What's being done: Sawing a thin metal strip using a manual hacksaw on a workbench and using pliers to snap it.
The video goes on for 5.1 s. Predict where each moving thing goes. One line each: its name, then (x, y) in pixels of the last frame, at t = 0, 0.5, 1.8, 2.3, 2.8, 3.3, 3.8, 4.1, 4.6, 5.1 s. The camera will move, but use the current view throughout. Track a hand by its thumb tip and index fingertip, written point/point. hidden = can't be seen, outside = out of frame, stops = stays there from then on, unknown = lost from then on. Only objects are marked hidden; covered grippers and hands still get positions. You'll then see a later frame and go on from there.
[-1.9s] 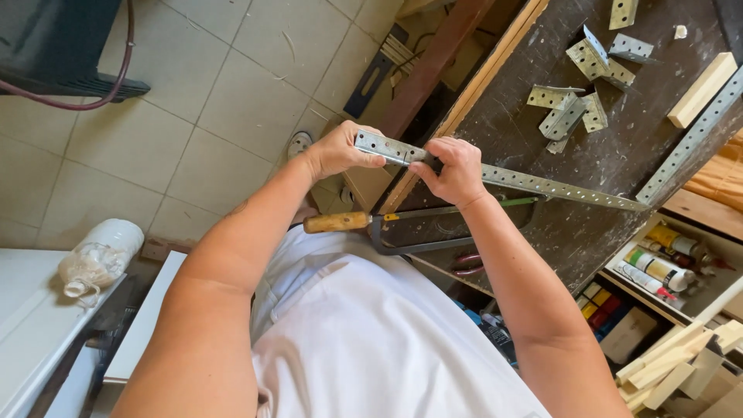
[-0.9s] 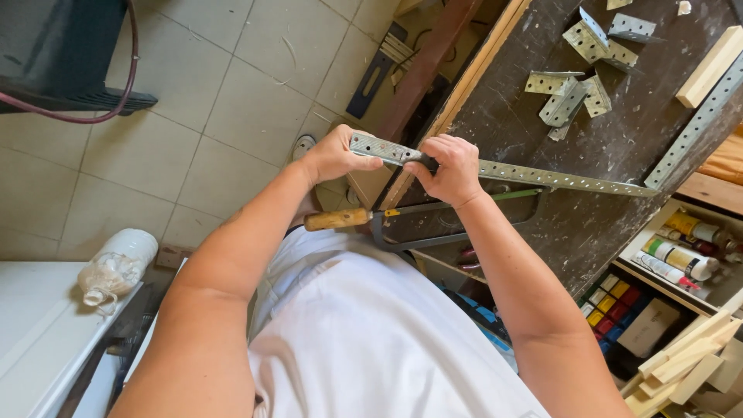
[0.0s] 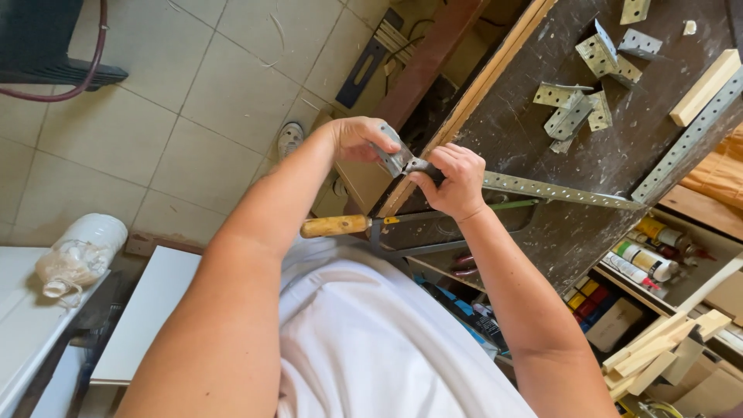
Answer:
long perforated metal angle strip: (522, 186) (525, 183) (530, 181) (528, 182) (525, 184) (526, 185) (522, 188) (518, 189) (534, 199) (545, 196)
short perforated metal angle piece: (391, 149) (377, 161) (391, 148) (372, 154) (390, 154) (372, 152) (401, 160) (397, 151) (429, 152) (392, 132)
left hand: (400, 157)/(398, 150) (395, 163)/(393, 160) (401, 142)/(393, 146) (388, 150)/(379, 161) (408, 139)/(396, 147) (390, 145)/(377, 166) (426, 135)/(408, 154) (417, 103)/(416, 149) (466, 104)/(460, 161) (412, 153)/(397, 135)
right hand: (407, 172)/(436, 175) (405, 173)/(437, 176) (407, 168)/(431, 168) (404, 169)/(429, 167) (403, 169)/(427, 165) (401, 170)/(425, 168) (405, 177)/(428, 177) (398, 182)/(424, 181) (412, 189)/(438, 182) (431, 167)/(462, 168)

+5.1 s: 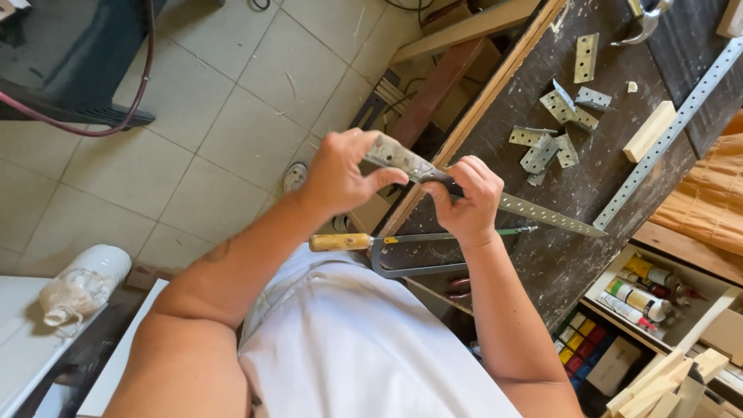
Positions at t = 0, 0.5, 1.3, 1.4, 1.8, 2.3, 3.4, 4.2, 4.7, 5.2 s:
long perforated metal angle strip: (513, 206) (512, 213) (516, 215) (515, 217) (514, 222) (521, 227) (511, 229) (512, 220) (514, 219) (496, 216)
short perforated metal angle piece: (392, 156) (416, 159) (391, 166) (386, 175) (437, 185) (393, 187) (392, 188) (382, 182) (407, 161) (409, 182)
left hand: (408, 171)/(396, 159) (431, 131)/(408, 151) (409, 178)/(391, 169) (402, 183)/(376, 183) (472, 167)/(453, 190) (408, 189)/(384, 203) (388, 158)/(369, 188) (389, 181)/(362, 185) (408, 111)/(376, 152) (451, 160)/(424, 188)
right hand: (423, 184)/(449, 187) (421, 195)/(442, 199) (424, 195)/(449, 198) (419, 202)/(444, 204) (417, 211)/(443, 213) (424, 213)/(446, 213) (405, 214)/(432, 214) (404, 209)/(433, 211) (417, 199)/(442, 205) (389, 207)/(414, 209)

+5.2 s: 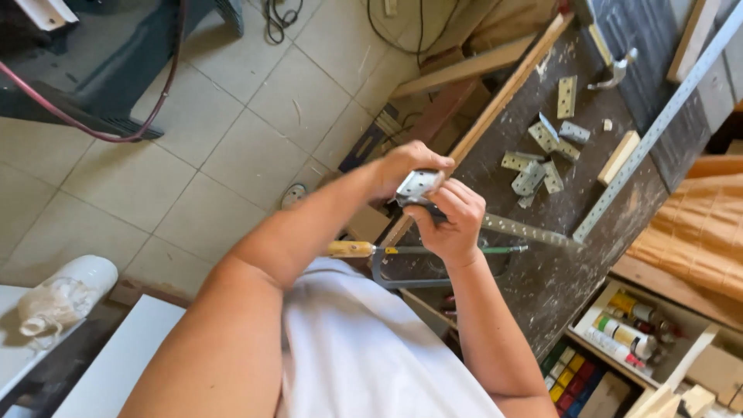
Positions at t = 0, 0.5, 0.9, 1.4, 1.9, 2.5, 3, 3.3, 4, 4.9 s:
long perforated metal angle strip: (495, 222) (499, 227) (506, 225) (504, 218) (520, 212) (505, 216) (473, 221) (482, 220) stops
short perforated metal angle piece: (418, 185) (397, 180) (409, 165) (401, 158) (402, 154) (381, 121) (371, 172) (421, 183) (520, 160) (520, 160)
left hand: (456, 166)/(431, 190) (406, 148)/(367, 170) (409, 122)/(395, 154) (392, 112)/(379, 154) (389, 167)/(364, 177) (355, 104)/(363, 118) (372, 162)/(371, 168) (435, 179)/(436, 181) (539, 207)/(538, 182) (467, 302)/(467, 290)
right hand: (402, 202)/(423, 207) (412, 212)/(434, 216) (419, 204)/(440, 213) (411, 194)/(432, 194) (429, 178)/(453, 182) (410, 190)/(433, 182) (372, 202)/(385, 195) (418, 242)/(432, 229) (514, 295)/(516, 300) (487, 300)/(493, 293)

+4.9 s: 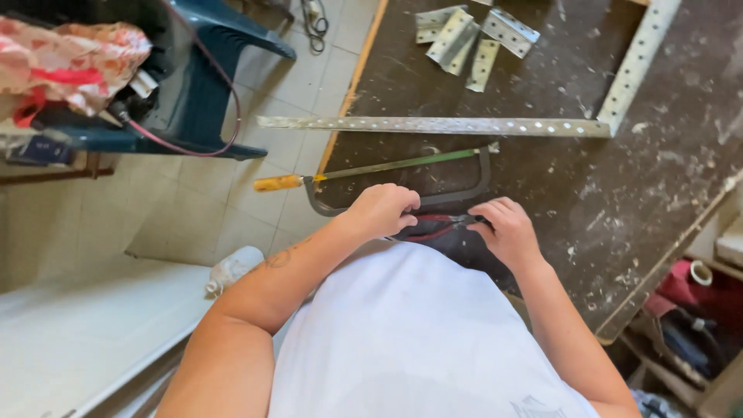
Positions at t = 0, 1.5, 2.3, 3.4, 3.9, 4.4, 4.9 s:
long perforated metal angle strip: (435, 125) (404, 116) (362, 112) (416, 115) (414, 116) (400, 119) (399, 114)
hacksaw with wooden handle: (383, 182) (383, 182) (383, 182) (238, 199) (240, 152) (303, 117) (314, 98)
left hand: (411, 221)/(415, 209) (275, 124)/(274, 121) (225, 118)/(222, 118) (163, 215)/(171, 207) (202, 239)/(196, 226) (255, 215)/(253, 200) (270, 195)/(273, 192)
right hand: (468, 225)/(472, 214) (368, 131)/(366, 106) (348, 133)/(349, 104) (368, 130)/(370, 101) (364, 132)/(364, 101) (349, 134)/(332, 106) (314, 122)/(320, 100)

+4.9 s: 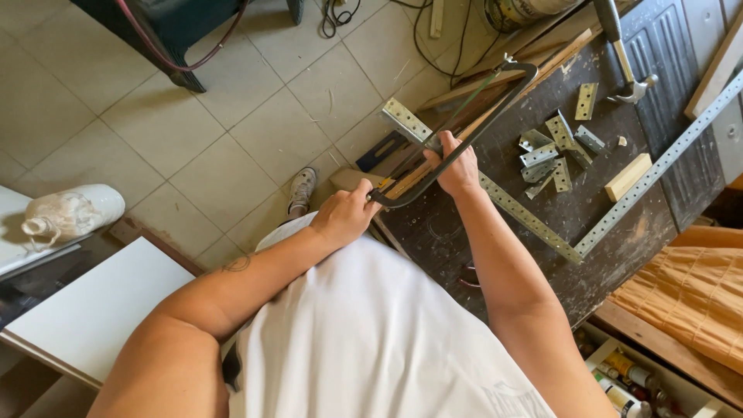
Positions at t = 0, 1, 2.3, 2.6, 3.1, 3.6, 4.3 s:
long perforated metal angle strip: (485, 186) (495, 184) (524, 201) (535, 199) (531, 200) (533, 199) (535, 205)
hacksaw with wooden handle: (447, 139) (436, 115) (485, 137) (482, 134) (490, 120) (489, 124) (505, 120)
left hand: (374, 204)/(368, 198) (385, 189)/(373, 191) (427, 196)/(410, 202) (430, 191)/(413, 200) (438, 184)/(419, 193) (434, 186)/(413, 194) (449, 180)/(426, 192)
right hand: (423, 153)/(440, 139) (426, 149)/(437, 137) (455, 159)/(462, 139) (462, 152)/(476, 123) (450, 154)/(466, 140) (452, 152)/(466, 148) (455, 151)/(469, 149)

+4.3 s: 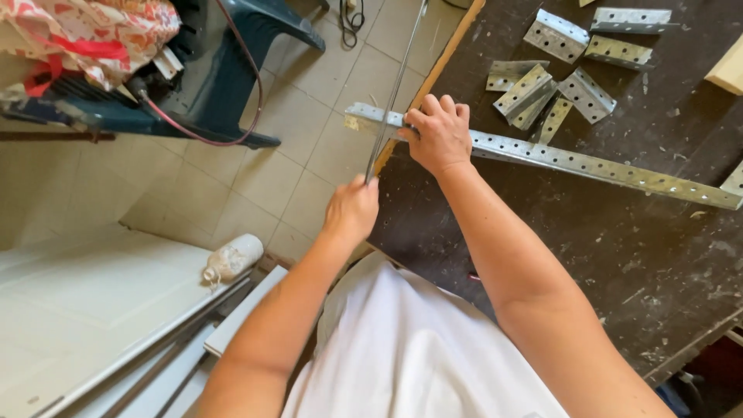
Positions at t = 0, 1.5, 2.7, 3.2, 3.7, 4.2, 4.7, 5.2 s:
long perforated metal angle strip: (540, 157) (544, 153) (525, 165) (532, 168) (527, 164) stops
hacksaw with wooden handle: (396, 88) (398, 79) (382, 102) (383, 102) (380, 100) (382, 102) (381, 106) (380, 124)
left hand: (373, 178)/(370, 195) (376, 169)/(372, 186) (366, 183)/(360, 200) (351, 195)/(341, 213) (357, 197)/(338, 207) (359, 200)/(338, 212) (355, 207)/(334, 217) (356, 222)/(336, 233)

